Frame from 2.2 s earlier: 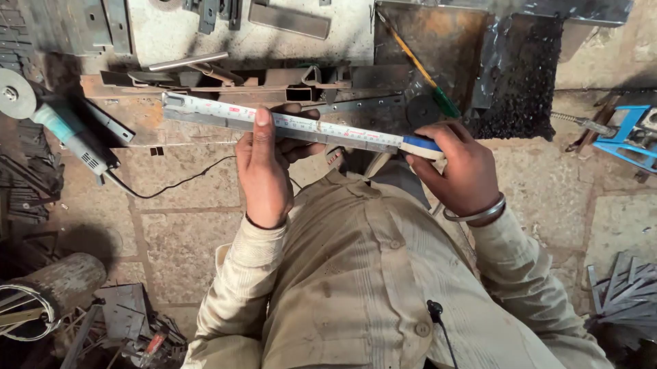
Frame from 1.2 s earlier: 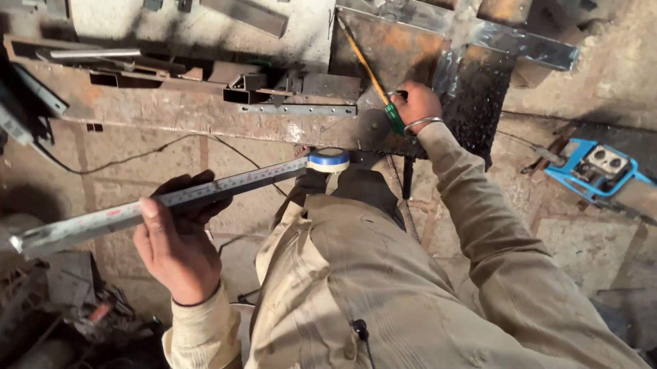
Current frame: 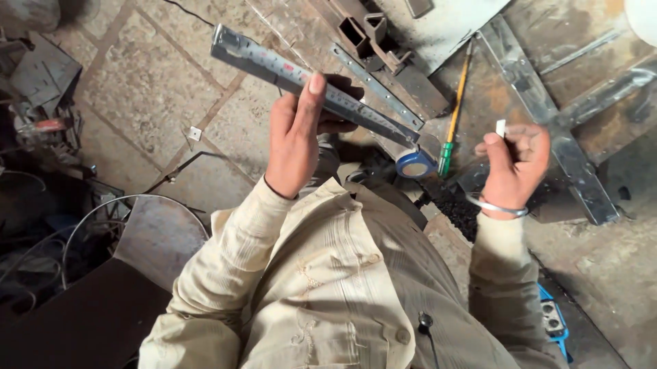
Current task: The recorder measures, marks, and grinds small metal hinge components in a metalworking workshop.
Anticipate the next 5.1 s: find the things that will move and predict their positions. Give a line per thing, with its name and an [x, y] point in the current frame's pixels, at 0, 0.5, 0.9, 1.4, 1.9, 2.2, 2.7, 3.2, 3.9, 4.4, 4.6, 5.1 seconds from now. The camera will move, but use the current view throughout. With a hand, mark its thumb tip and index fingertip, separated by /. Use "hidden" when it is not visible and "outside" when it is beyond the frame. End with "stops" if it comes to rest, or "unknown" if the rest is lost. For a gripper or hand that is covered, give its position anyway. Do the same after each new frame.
long grey metal hinge: [313, 97] [330, 38] outside outside [379, 5] [393, 14] outside outside outside outside [402, 7] [387, 3]
blue and white tape measure: [415, 165] [415, 117] [422, 83] [411, 65] [409, 29] [415, 31] [492, 57] [486, 49] [479, 39] [494, 46] [500, 56] [440, 46]
white chalk piece: [501, 128] [435, 79] [456, 66] [468, 20] [441, 9] outside [518, 48] [509, 36] [550, 8] outside outside hidden
left hand: [312, 78]/[346, 87] [323, 8]/[347, 38] outside outside outside outside/[397, 26] outside outside outside outside outside/[396, 1] [386, 4]/[395, 19]
right hand: [491, 133]/[507, 134] [390, 116]/[420, 82] [425, 79]/[450, 66] [423, 45]/[450, 30] [378, 37]/[423, 8] [382, 31]/[429, 13] [480, 70]/[504, 62] [472, 61]/[495, 52] [502, 31]/[520, 26] outside outside outside

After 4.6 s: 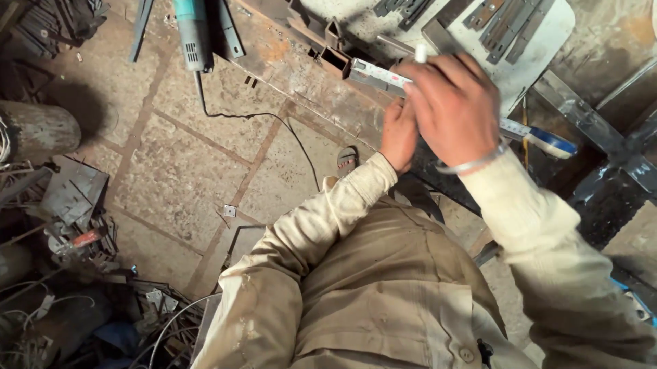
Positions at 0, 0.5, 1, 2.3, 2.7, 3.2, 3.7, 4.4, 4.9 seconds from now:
long grey metal hinge: [436, 106] [422, 104] [431, 101] [427, 105] [421, 101] [430, 101] stops
blue and white tape measure: [551, 145] [487, 139] [433, 133] [428, 127] [516, 125] [554, 126] [561, 122] [540, 121] [557, 120]
white chalk piece: [421, 53] hidden hidden [447, 108] [547, 94] [573, 96] [603, 86] [445, 104] [459, 98]
left hand: [415, 95]/[427, 99] [421, 106]/[431, 116] [422, 112]/[431, 111] [412, 90]/[425, 110] [408, 83]/[424, 87] [416, 82]/[428, 88] [415, 82]/[425, 94] [412, 83]/[427, 101] [412, 86]/[431, 92]
right hand: [408, 87]/[404, 70] [348, 69]/[358, 68] [346, 73]/[358, 76] [423, 154]/[433, 112] [509, 137]/[531, 108] [566, 134]/[572, 101] [540, 117]/[576, 98] [521, 104]/[527, 102] [455, 104]/[463, 91]

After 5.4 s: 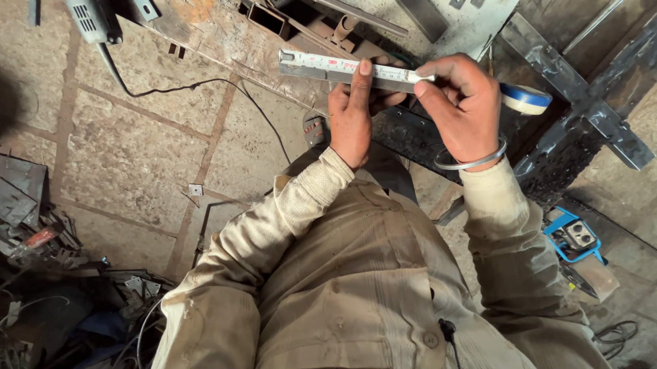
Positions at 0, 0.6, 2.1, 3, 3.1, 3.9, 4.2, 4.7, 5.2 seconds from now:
long grey metal hinge: [381, 84] [380, 85] [381, 86] [379, 86] [379, 86] [380, 83] [384, 83] [402, 119] [444, 91]
blue and white tape measure: [525, 98] [520, 99] [514, 101] [510, 99] [510, 103] [515, 103] [529, 114] [479, 148] [493, 151]
white chalk piece: [422, 77] [410, 83] [402, 84] [534, 81] [551, 80] [524, 73] [531, 82] [533, 107] [536, 131]
left hand: [362, 65]/[386, 68] [361, 67]/[386, 70] [362, 68]/[387, 71] [359, 68]/[385, 71] [360, 68]/[384, 71] [358, 68]/[382, 77] [356, 77]/[382, 95] [367, 114]/[405, 104] [406, 136]/[431, 107]
right hand: [419, 84]/[424, 77] [412, 88]/[416, 77] [406, 89]/[408, 77] [503, 116]/[496, 106] [535, 101]/[532, 93] [500, 95]/[512, 95] [515, 101]/[520, 96] [495, 124]/[486, 121] [511, 129]/[501, 121]

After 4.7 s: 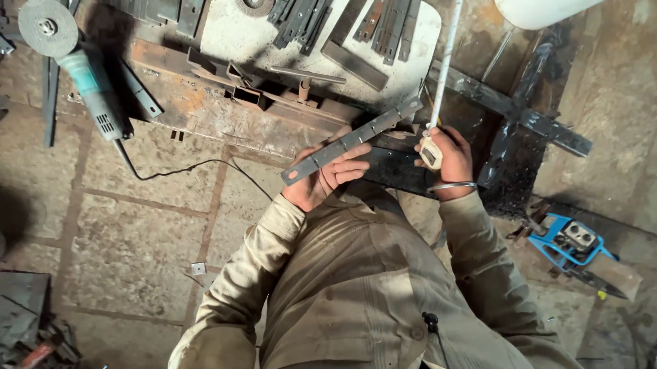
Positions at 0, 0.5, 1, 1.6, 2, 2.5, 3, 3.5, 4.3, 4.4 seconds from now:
long grey metal hinge: [352, 140] [376, 109] [354, 104] [329, 117] [323, 120] [322, 113] [321, 113] [427, 95] [490, 139] [497, 147]
blue and white tape measure: [431, 153] [469, 161] hidden [421, 209] [428, 173] [476, 162] [520, 185] [624, 218] [630, 207] [650, 206]
white chalk piece: [457, 108] [466, 126] [476, 143] [446, 138] [449, 128] [456, 126] hidden hidden [501, 174] [513, 176]
left hand: [320, 142]/[352, 128] [355, 151]/[371, 125] [379, 145]/[387, 121] [370, 142]/[374, 135] [365, 140]/[367, 137] [363, 137]/[365, 112] [357, 145]/[360, 124] [400, 151]/[401, 139] [470, 187]/[456, 170] [474, 179]/[465, 162]
right hand: [436, 129]/[430, 129] [450, 130]/[441, 127] [467, 159]/[471, 155] [435, 153]/[441, 150] [428, 146]/[437, 144] [444, 140]/[448, 139] [449, 178]/[441, 181] [489, 195]/[495, 198] [474, 185]/[495, 172] [485, 183]/[507, 172]

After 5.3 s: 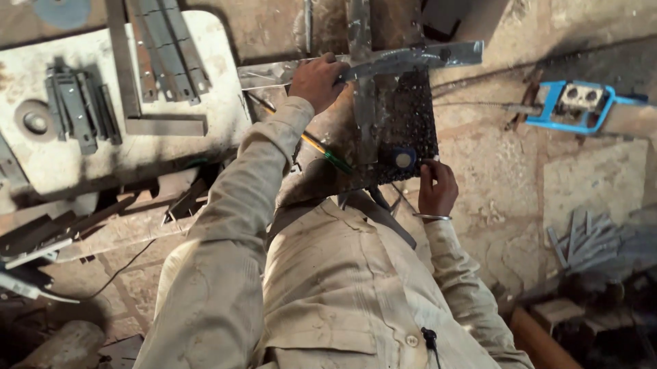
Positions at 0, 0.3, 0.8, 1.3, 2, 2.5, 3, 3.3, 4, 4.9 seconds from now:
long grey metal hinge: [388, 66] [386, 104] [279, 267] [257, 362] [259, 359] [261, 358] [272, 346] [271, 344] [279, 345] [353, 253]
white chalk piece: [421, 149] [423, 156] [341, 252] [313, 317] [318, 326] [322, 313] [329, 304] [315, 315] [324, 295] [454, 208]
left hand: [347, 87]/[346, 69] [357, 124]/[357, 100] [259, 274]/[273, 248] outside outside outside [238, 354]/[238, 345] [248, 347]/[249, 335] [255, 347]/[258, 334] [315, 294]/[298, 273]
right hand: [423, 165]/[428, 160] [421, 159]/[419, 151] [348, 253]/[337, 243] [323, 314]/[319, 319] [323, 321]/[322, 329] [328, 312]/[328, 314] [332, 303]/[341, 306] [324, 316]/[322, 314] [331, 300]/[333, 297] [455, 225]/[457, 212]

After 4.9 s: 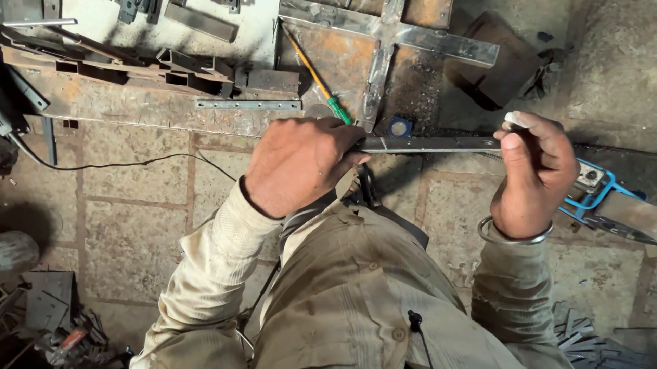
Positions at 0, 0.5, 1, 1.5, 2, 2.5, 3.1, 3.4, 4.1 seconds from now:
long grey metal hinge: [406, 146] [422, 144] [320, 137] [373, 64] [426, 58] [401, 60] [411, 42] stops
white chalk piece: [515, 119] [543, 117] [392, 131] [419, 126] [409, 202] [415, 187] hidden hidden hidden
left hand: [365, 161]/[353, 141] [385, 157]/[378, 137] [287, 160]/[281, 143] [338, 74]/[343, 58] [385, 59]/[394, 44] [359, 60]/[361, 45] [317, 178]/[314, 162] [263, 183]/[256, 171] [257, 131]/[258, 116]
right hand: [512, 136]/[516, 125] [533, 136]/[551, 116] [396, 131]/[395, 127] [419, 124]/[427, 128] [408, 202]/[411, 204] [416, 187]/[419, 188] [401, 150]/[395, 145] [361, 157]/[360, 150] [347, 181]/[349, 174]

